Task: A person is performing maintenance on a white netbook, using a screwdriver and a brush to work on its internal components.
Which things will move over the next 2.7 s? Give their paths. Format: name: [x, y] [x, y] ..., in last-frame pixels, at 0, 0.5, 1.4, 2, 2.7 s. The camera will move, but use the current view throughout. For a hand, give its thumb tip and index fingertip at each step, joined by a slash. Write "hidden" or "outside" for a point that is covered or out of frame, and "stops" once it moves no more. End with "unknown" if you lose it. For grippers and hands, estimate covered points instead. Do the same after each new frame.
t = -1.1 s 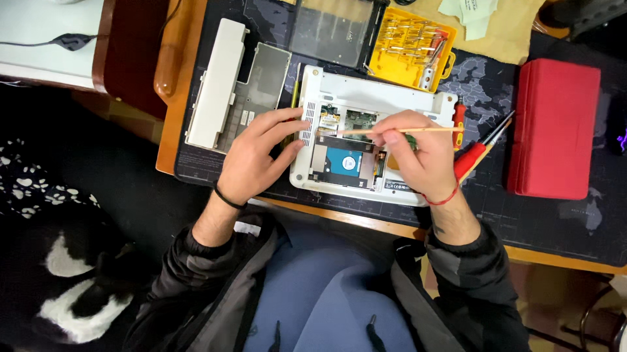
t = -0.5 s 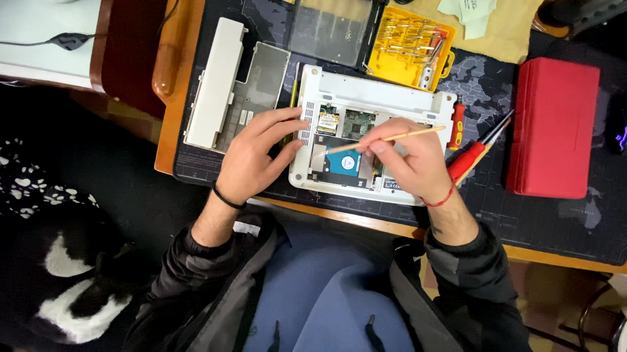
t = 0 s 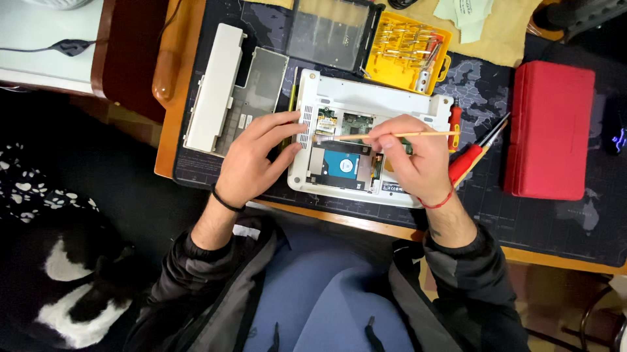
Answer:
thin wooden-handled brush: [386, 135] [384, 136] [359, 117] [359, 115] [373, 103]
left hand: [297, 144]/[305, 128] [291, 139]/[303, 125] [293, 140]/[296, 118] stops
right hand: [384, 133]/[371, 134] [377, 133]/[362, 135] [360, 115]/[348, 118] [358, 110]/[345, 117] [367, 99]/[357, 102]

